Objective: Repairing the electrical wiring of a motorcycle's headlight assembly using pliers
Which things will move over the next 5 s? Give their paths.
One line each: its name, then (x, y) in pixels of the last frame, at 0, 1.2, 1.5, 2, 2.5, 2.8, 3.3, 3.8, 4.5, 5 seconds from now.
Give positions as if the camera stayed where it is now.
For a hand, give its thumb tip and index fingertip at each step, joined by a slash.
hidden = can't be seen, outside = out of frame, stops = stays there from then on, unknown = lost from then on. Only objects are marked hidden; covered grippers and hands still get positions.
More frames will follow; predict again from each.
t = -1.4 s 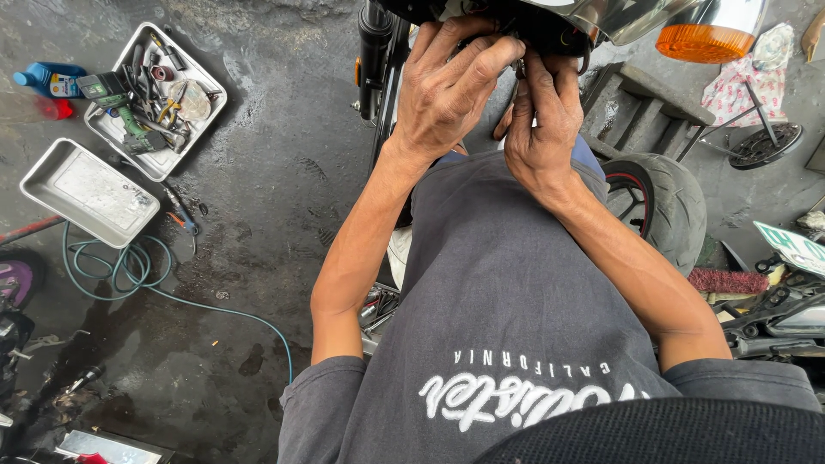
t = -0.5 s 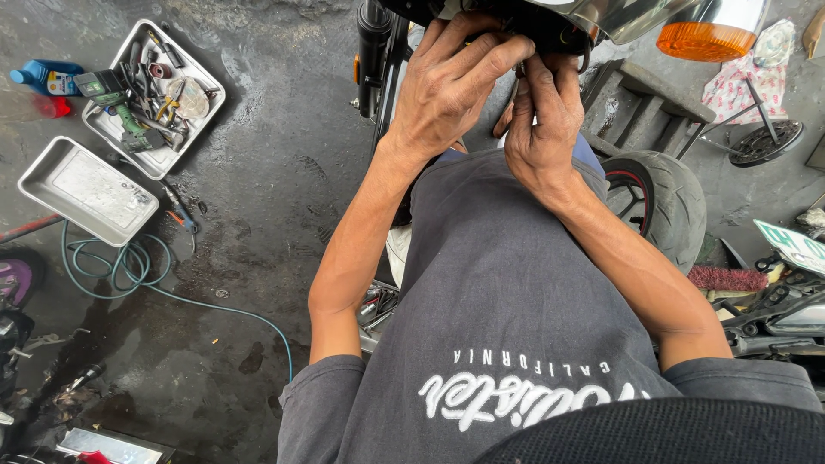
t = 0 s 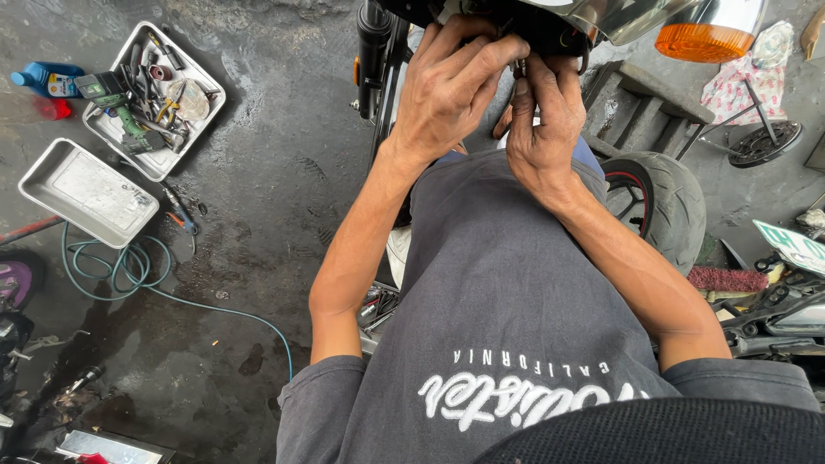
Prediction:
headlight wire bundle: (518, 59) hidden hidden hidden (494, 60) (498, 73) (489, 69) (475, 71) hidden hidden
left hand: (493, 56)/(519, 44) (514, 55)/(506, 38) (523, 66)/(516, 52) (526, 64)/(527, 54) (497, 47)/(504, 41) (509, 68)/(516, 55) (479, 71)/(504, 63) (414, 138)/(418, 123) (435, 276)/(434, 274) (429, 252)/(435, 280)
right hand: (527, 80)/(524, 53) (525, 59)/(517, 37) (523, 58)/(524, 46) (529, 58)/(533, 48) (523, 76)/(536, 49) (516, 76)/(524, 56) (512, 99)/(506, 102) (527, 108)/(523, 88) (436, 206)/(436, 205) (431, 205)/(431, 203)

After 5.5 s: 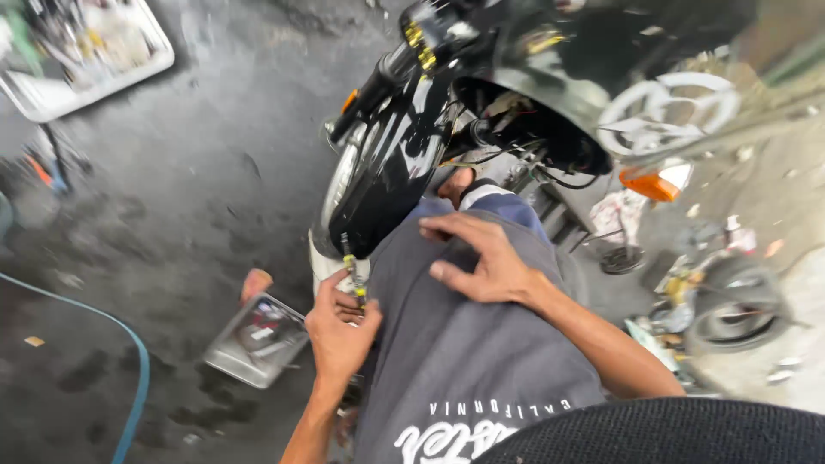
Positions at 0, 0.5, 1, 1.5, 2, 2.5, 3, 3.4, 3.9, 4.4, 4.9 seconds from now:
yellow-handled wire stripper pliers: (353, 273) (540, 237) (528, 195) (526, 190) (528, 197) (526, 197) (532, 201) (536, 204) (533, 201) (534, 213) (525, 203)
headlight wire bundle: (516, 144) (516, 144) (509, 151) (517, 154) (514, 153) (513, 155) (519, 157) (530, 160) (522, 158) (534, 166) (525, 159)
left hand: (373, 309)/(352, 275) (556, 195)/(573, 178) (557, 169)/(557, 176) (565, 176)/(567, 179) (556, 162)/(560, 147) (552, 162)/(557, 139) (563, 165)/(563, 148) (586, 164)/(577, 170) (568, 157)/(555, 159) (585, 169)/(563, 154) (558, 157)/(570, 153)
right hand: (432, 268)/(425, 224) (516, 258)/(536, 212) (512, 213)/(556, 182) (513, 214)/(547, 185) (512, 225)/(548, 189) (514, 228)/(550, 189) (516, 227)/(550, 192) (520, 217)/(540, 187) (519, 214)/(537, 187) (517, 225)/(531, 197) (506, 222)/(532, 190)

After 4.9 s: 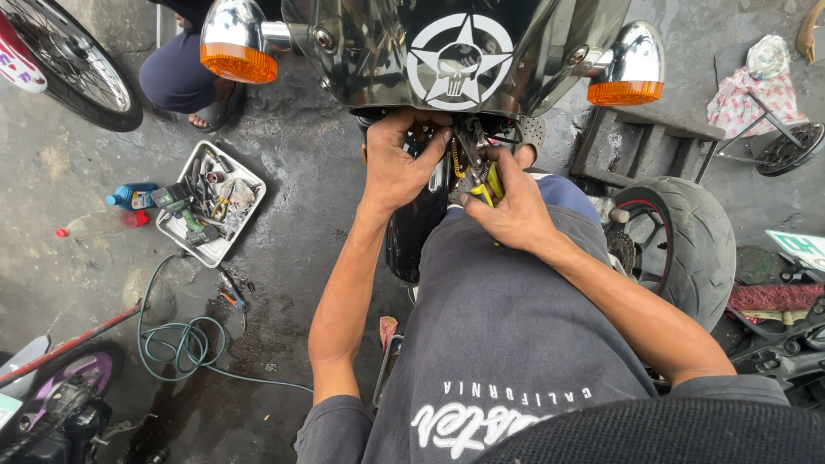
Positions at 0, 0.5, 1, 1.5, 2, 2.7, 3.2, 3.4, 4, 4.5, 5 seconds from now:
yellow-handled wire stripper pliers: (480, 173) (474, 170) (488, 207) (374, 299) (464, 314) hidden hidden hidden hidden hidden hidden
headlight wire bundle: (458, 135) (455, 137) (459, 134) (459, 134) (450, 138) (434, 146) (461, 131) stops
left hand: (447, 127)/(449, 120) (444, 133)/(438, 119) (427, 160)/(411, 128) (356, 285)/(368, 290) (457, 305)/(457, 331) (370, 260)/(363, 259) (444, 124)/(454, 120) (449, 122)/(450, 127) (441, 129)/(451, 134) (446, 140)/(444, 145) (447, 133)/(450, 133)
right hand: (464, 200)/(476, 160) (466, 194)/(481, 152) (467, 229)/(490, 168) (406, 260)/(392, 248) (467, 114)/(475, 115) (454, 131)/(451, 115) (472, 129)/(470, 127) (471, 132)/(474, 133) (462, 139)/(458, 149) (457, 150)/(463, 161) (484, 166)/(486, 157)

